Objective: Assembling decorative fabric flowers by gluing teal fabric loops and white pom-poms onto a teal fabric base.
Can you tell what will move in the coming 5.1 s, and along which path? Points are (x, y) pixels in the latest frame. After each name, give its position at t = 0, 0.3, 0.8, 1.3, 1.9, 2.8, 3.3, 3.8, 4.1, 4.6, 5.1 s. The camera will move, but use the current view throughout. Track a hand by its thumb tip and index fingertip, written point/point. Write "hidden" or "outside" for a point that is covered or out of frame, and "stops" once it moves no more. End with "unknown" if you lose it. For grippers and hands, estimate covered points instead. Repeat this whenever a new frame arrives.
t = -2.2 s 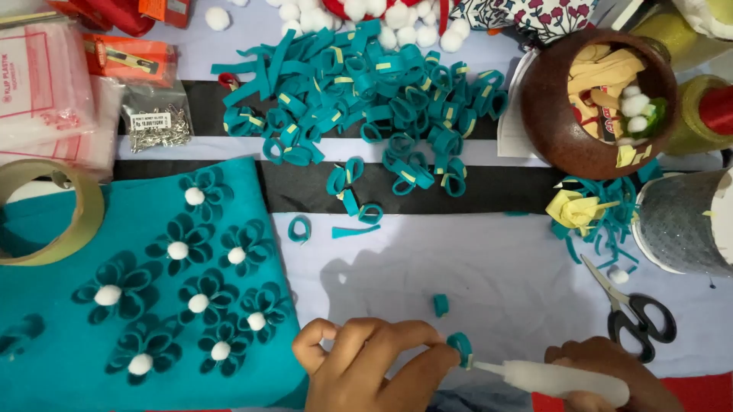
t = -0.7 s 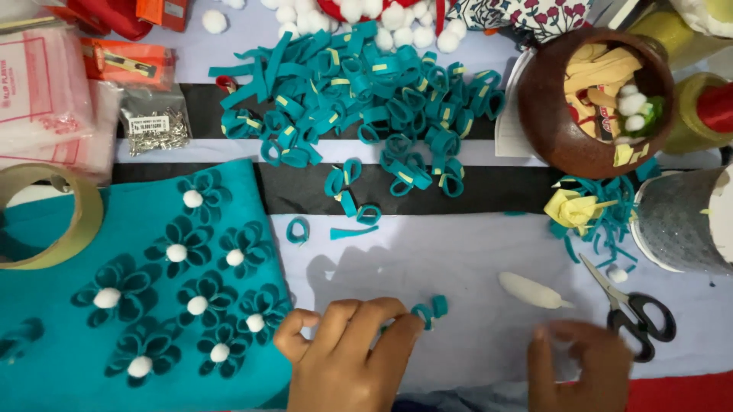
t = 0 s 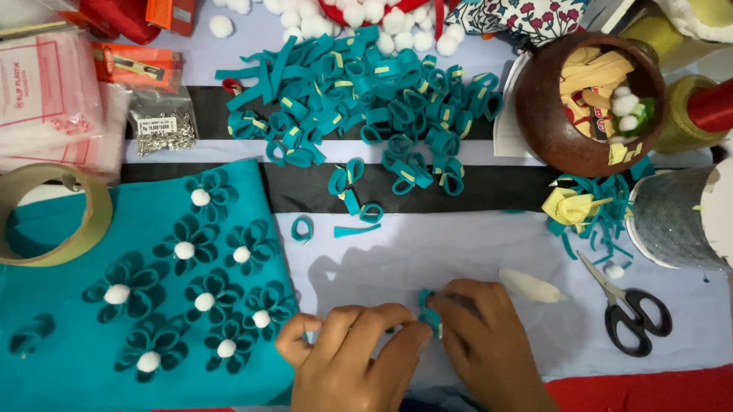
teal fabric loop: (429, 322) (414, 306) (423, 314) (412, 312) (427, 324) (433, 330) (434, 333) (435, 333) (436, 331) (439, 339) (437, 348)
teal fabric loop: (426, 299) (438, 312) (444, 308) (435, 303) (444, 333) (445, 334) (450, 336) (449, 335) (450, 333) (454, 340) (454, 340)
left hand: (401, 316)/(419, 341) (389, 310)/(408, 320) (397, 311)/(416, 328) (388, 311)/(404, 326) (406, 322)/(417, 351) (407, 325)/(420, 359) (414, 327)/(422, 360) (414, 328)/(424, 367) (414, 325)/(424, 364) (424, 347)/(422, 316) (429, 353)/(436, 325)
right hand: (441, 319)/(432, 300) (459, 328)/(446, 318) (458, 330)/(450, 321) (453, 326)/(443, 311) (468, 354)/(453, 341) (455, 359)/(453, 346) (455, 357)/(452, 348) (454, 360)/(452, 349) (454, 358)/(453, 347) (461, 356)/(457, 347) (458, 360)/(455, 353)

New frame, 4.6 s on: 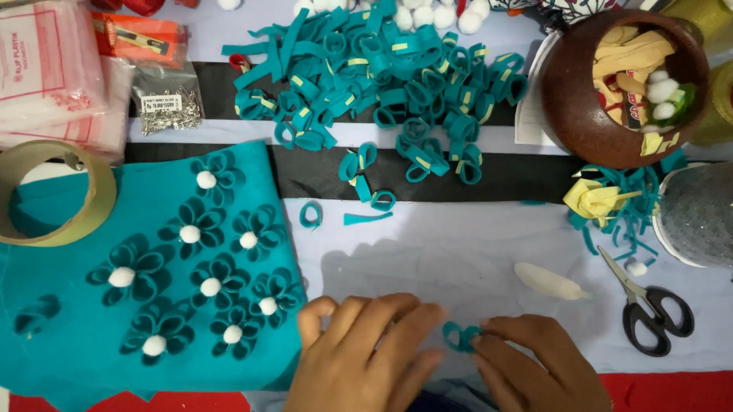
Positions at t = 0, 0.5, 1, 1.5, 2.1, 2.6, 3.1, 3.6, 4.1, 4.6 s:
small white glue bottle: (550, 282) (550, 282) (550, 282) (550, 282) (573, 259) (567, 254) stops
teal fabric loop: (452, 334) (450, 345) (437, 318) (429, 278) stops
teal fabric loop: (470, 338) (470, 339) (457, 313) (444, 274) (442, 276) (448, 274) stops
left hand: (439, 344)/(438, 313) (443, 350)/(451, 322) (436, 327)/(441, 301) (422, 294)/(424, 268) (419, 282)/(422, 270) (416, 318)/(411, 296) (418, 339)/(416, 321) (416, 330)/(420, 315) stops
right hand: (476, 353)/(472, 345) (473, 358)/(469, 350) (549, 368)/(556, 351) (531, 319)/(579, 275) (561, 268)/(587, 263) (543, 314)/(586, 287) (423, 239)/(425, 245) (391, 159)/(390, 154) (336, 155)/(311, 142) (340, 140)/(338, 140)

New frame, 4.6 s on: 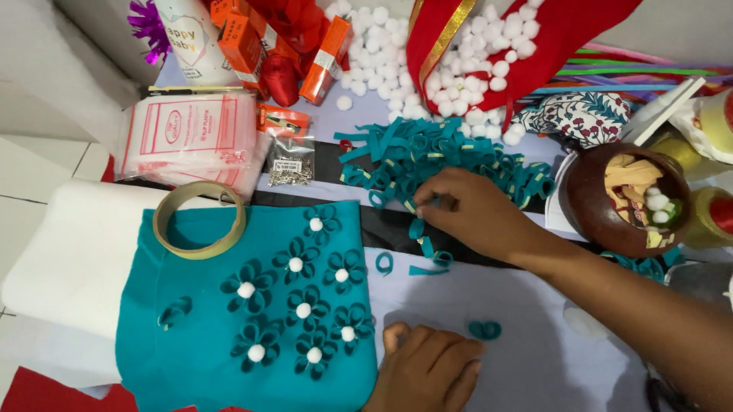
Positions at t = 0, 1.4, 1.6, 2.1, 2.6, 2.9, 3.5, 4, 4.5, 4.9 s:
teal fabric loop: hidden (511, 364) (514, 377) (517, 384) (479, 381) hidden hidden hidden hidden hidden
left hand: (475, 362)/(478, 350) (492, 381)/(493, 383) (502, 376)/(506, 365) (502, 371)/(506, 382) (468, 375)/(466, 381) (540, 359)/(541, 373) outside outside outside outside
right hand: (419, 210)/(415, 210) (517, 385)/(508, 372) (522, 379)/(501, 392) (521, 384)/(508, 397) (510, 330)/(497, 324) (414, 294)/(407, 282) (406, 284)/(405, 293) (373, 305)/(372, 285) (406, 284)/(401, 287) (508, 284)/(502, 245)

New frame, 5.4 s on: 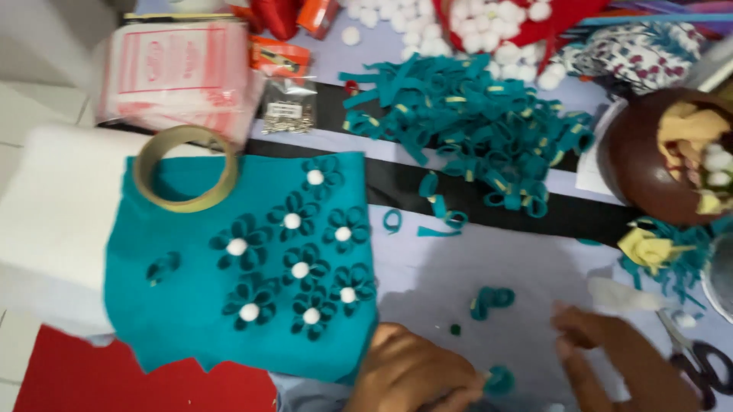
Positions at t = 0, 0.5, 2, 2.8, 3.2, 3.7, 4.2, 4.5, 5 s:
teal fabric loop: (479, 309) (479, 309) (479, 309) (477, 302) (480, 303) (472, 303) (464, 261) stops
teal fabric loop: (497, 381) (519, 361) (507, 308) (507, 306) (507, 306) (507, 306) (507, 306) (507, 306) (518, 315)
left hand: (477, 382)/(475, 387) (498, 352)/(499, 369) (492, 324)/(490, 293) (482, 329)/(481, 319) (483, 325)/(473, 305) (466, 318)/(462, 308) (464, 299)/(463, 284) (511, 326)/(513, 326) (489, 304)/(497, 284)
right hand: (568, 342)/(556, 310) (524, 376)/(519, 372) (512, 327)/(509, 312) (535, 330)/(529, 316) (539, 330)/(529, 316) (538, 327)/(531, 315) (548, 331)/(540, 321) (546, 331)/(539, 326) (520, 334)/(520, 323)

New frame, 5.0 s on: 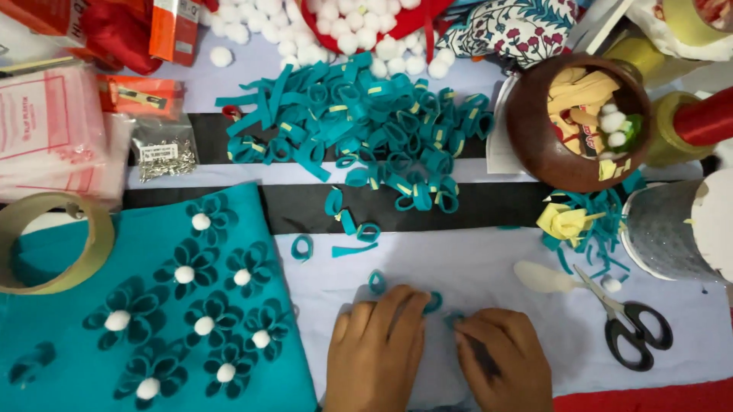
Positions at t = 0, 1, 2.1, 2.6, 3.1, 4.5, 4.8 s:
small white glue bottle: (545, 278) (545, 278) (581, 323) (581, 382) (582, 386) (563, 389) (569, 388)
teal fabric loop: (455, 320) (475, 363) (463, 356) (469, 365) stops
left hand: (421, 317)/(424, 296) (468, 379)/(459, 356) (455, 363)/(455, 339) (460, 371)/(461, 347) stops
right hand: (462, 339)/(460, 327) (474, 374)/(480, 378) (559, 326)/(570, 306) (565, 401)/(564, 388) (563, 411)/(580, 398) outside/(569, 382) outside/(573, 384)

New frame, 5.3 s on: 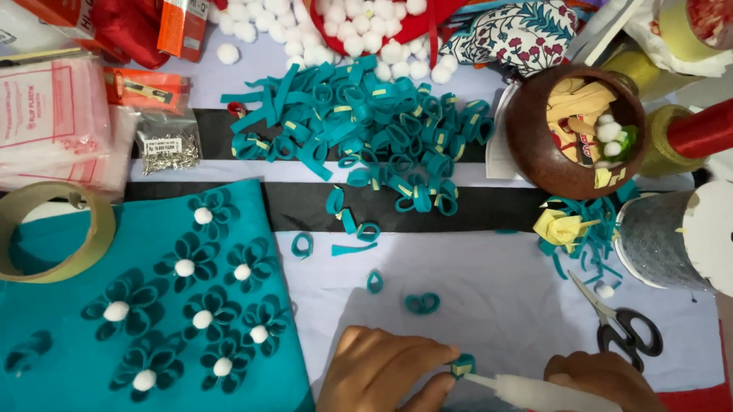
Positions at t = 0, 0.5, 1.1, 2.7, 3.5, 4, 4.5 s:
small white glue bottle: (547, 395) (562, 391) (559, 398) (576, 369) (539, 319) stops
teal fabric loop: (463, 365) (462, 367) (465, 369) (449, 370) (442, 371) (466, 379) (453, 366)
left hand: (453, 369)/(454, 347) (452, 372)/(453, 351) (454, 373)/(455, 353) (434, 371)/(437, 356) (429, 374)/(428, 360) (453, 382)/(454, 368) (449, 369)/(443, 375)
right hand: outside/(552, 386) outside/(561, 385) outside/(562, 389) (575, 378)/(565, 354) (518, 329)/(546, 312) (468, 389)/(465, 370) (467, 371)/(457, 354)

